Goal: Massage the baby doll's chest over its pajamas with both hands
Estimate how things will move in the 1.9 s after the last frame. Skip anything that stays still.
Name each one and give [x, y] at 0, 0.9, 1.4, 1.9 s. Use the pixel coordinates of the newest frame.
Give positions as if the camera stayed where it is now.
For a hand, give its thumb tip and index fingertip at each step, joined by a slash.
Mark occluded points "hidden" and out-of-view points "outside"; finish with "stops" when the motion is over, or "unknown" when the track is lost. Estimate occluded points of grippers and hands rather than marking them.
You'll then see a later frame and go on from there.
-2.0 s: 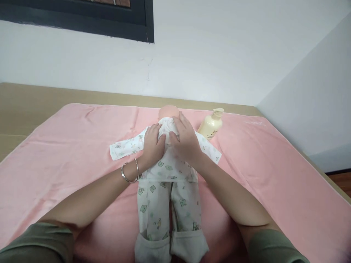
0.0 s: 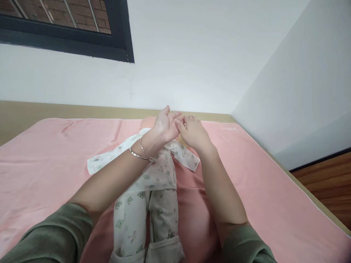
left hand: [169, 105]/[181, 111] [141, 127]/[159, 126] [128, 134]/[148, 132] [110, 142]/[139, 125]
right hand: [178, 120]/[183, 115] [174, 122]/[184, 117] [164, 124]/[166, 113] [111, 175]/[108, 129]

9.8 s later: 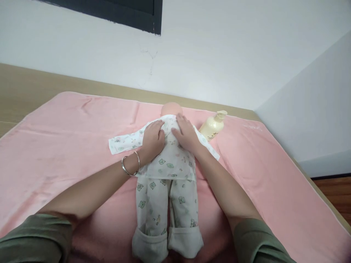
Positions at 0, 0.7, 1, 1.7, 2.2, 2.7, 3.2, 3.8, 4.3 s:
left hand: [162, 131]/[167, 124] [171, 134]/[171, 127] [165, 126]/[164, 129] [171, 135]/[171, 129] [166, 128]/[165, 130] [169, 132]/[168, 128] [169, 131]/[167, 127] [170, 134]/[169, 128] [165, 128]/[165, 129]
right hand: [173, 129]/[173, 118] [177, 124]/[179, 127] [175, 130]/[175, 131] [177, 125]/[177, 129] [172, 130]/[174, 130] [175, 127]/[177, 128] [175, 129]/[175, 129] [176, 130]/[174, 128] [170, 136]/[170, 125]

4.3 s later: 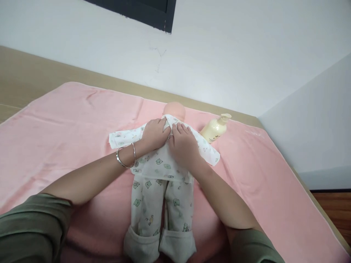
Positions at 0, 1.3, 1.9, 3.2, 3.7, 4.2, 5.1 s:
left hand: [167, 125]/[166, 127] [170, 130]/[169, 126] [170, 131]/[170, 123] [169, 129]/[171, 128] [170, 127]/[170, 120] [169, 126]/[169, 124] [173, 127]/[172, 121]
right hand: [171, 134]/[172, 123] [177, 126]/[176, 123] [179, 124]/[180, 120] [175, 129]/[176, 120] [177, 126]/[178, 116] [175, 130]/[175, 121] [177, 125]/[177, 115]

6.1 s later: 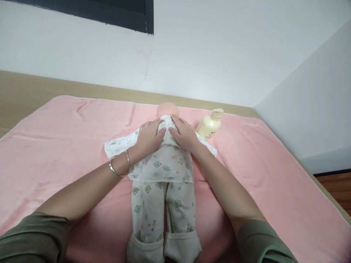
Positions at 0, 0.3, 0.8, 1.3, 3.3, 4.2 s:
left hand: [164, 127]/[164, 120] [167, 133]/[166, 123] [163, 124]/[163, 117] [163, 126]/[164, 126] [159, 129]/[164, 128] [209, 95]/[216, 100]
right hand: [170, 127]/[169, 116] [171, 125]/[174, 118] [166, 131]/[167, 123] [167, 130]/[166, 122] [163, 138]/[159, 126] [215, 116]/[207, 110]

